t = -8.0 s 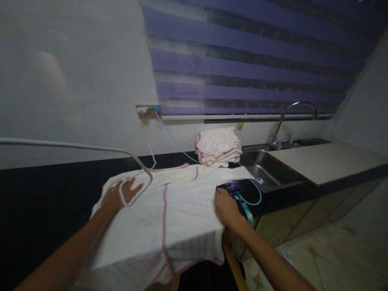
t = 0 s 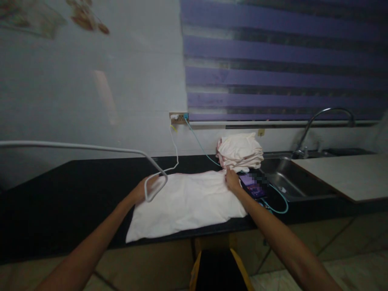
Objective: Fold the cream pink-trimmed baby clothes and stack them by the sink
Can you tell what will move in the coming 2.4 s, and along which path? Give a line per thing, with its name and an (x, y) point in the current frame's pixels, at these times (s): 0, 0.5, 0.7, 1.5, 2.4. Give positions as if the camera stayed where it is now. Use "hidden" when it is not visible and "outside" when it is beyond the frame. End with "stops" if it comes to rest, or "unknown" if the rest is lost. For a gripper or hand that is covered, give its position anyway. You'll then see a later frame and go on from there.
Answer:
cream pink-trimmed baby garment: hidden (190, 204) (189, 206) (184, 217) (198, 218)

